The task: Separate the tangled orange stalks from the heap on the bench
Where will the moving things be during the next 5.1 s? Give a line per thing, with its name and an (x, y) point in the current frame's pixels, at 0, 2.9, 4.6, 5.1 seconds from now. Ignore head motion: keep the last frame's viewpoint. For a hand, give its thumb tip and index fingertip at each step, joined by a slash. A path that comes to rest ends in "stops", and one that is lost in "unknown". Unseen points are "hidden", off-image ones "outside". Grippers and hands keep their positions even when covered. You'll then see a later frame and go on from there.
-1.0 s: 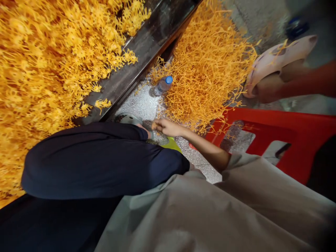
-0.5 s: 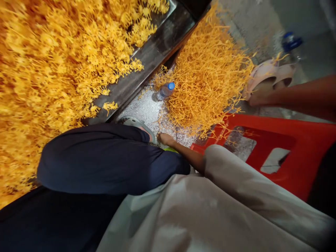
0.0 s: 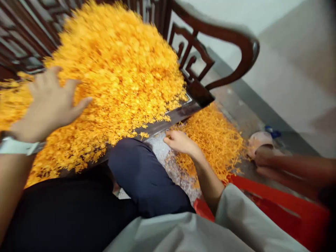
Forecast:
orange branched plastic stalk: hidden outside (93, 73) (85, 48)
left hand: (94, 99)/(80, 81) (46, 52)/(41, 43) (95, 55)/(91, 62) (89, 45)/(87, 47)
right hand: (163, 138)/(167, 144) (75, 14)/(83, 16) outside/(78, 5) outside/(72, 15)

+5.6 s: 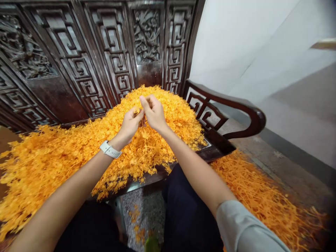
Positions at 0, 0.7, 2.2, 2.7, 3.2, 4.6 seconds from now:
orange branched plastic stalk: (142, 116) (134, 122) (127, 110) (129, 108) (131, 115) (135, 113)
left hand: (147, 107)/(142, 114) (139, 120)/(134, 116) (121, 93)/(125, 103) (125, 98)/(124, 105) (130, 101)/(126, 110) (136, 101)/(130, 112)
right hand: (138, 95)/(142, 105) (132, 96)/(138, 106) (128, 103)/(130, 105) (129, 103)/(133, 105) (129, 99)/(135, 109) (134, 96)/(136, 101)

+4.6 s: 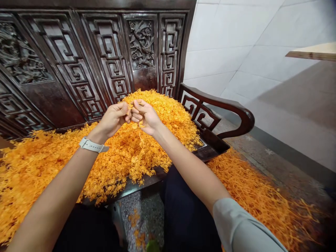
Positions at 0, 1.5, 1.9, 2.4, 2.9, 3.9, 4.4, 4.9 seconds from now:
orange branched plastic stalk: (132, 116) (130, 114) (146, 114) (145, 110) (135, 122) (125, 115) (128, 110) (124, 121)
left hand: (134, 105)/(128, 116) (129, 104)/(123, 110) (120, 111)/(118, 115) (139, 115)/(137, 111) (126, 109)/(124, 105) (127, 114)/(128, 112) (130, 108)/(128, 115) (125, 113)/(125, 112)
right hand: (131, 100)/(134, 105) (125, 105)/(133, 111) (148, 94)/(144, 96) (150, 92)/(143, 96) (133, 103)/(132, 109) (129, 114)/(130, 113) (130, 115)/(131, 113) (124, 115)/(128, 109)

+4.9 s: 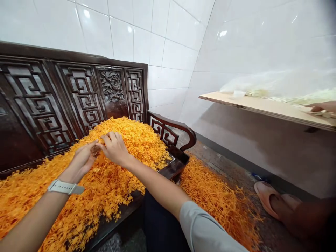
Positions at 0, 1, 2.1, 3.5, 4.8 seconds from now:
orange branched plastic stalk: (98, 148) (79, 140) (72, 135) (68, 140) hidden
left hand: (99, 141)/(99, 141) (87, 143)/(81, 143) (75, 133)/(78, 135) (76, 135)/(71, 138) unknown
right hand: (98, 143)/(102, 137) (81, 174)/(66, 186) (103, 141)/(105, 135) (104, 152)/(112, 149) (155, 113)/(157, 116)

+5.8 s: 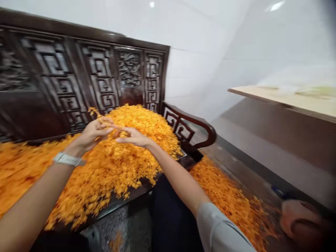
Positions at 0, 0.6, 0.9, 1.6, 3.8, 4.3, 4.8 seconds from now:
orange branched plastic stalk: (103, 120) (98, 120) (99, 120) (101, 120) (119, 137) (112, 127) (89, 121)
left hand: (114, 132)/(111, 124) (111, 136)/(108, 133) unknown
right hand: (113, 141)/(115, 138) (119, 128)/(121, 127) (119, 127)/(118, 126) (121, 123)/(124, 124) (132, 116)/(126, 124) (133, 112)/(128, 122) unknown

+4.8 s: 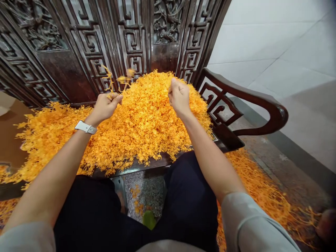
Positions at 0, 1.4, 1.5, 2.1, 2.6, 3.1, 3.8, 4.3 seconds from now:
orange branched plastic stalk: (117, 84) (118, 82) (118, 99) (130, 105) (111, 82) (117, 100) (113, 88) (110, 76)
left hand: (121, 98)/(119, 105) (115, 96)/(116, 101) (122, 99)/(123, 103) (128, 106)/(134, 108) (113, 96)/(111, 102) (117, 103)/(122, 104) (117, 96)/(117, 104) (124, 77)/(133, 77)

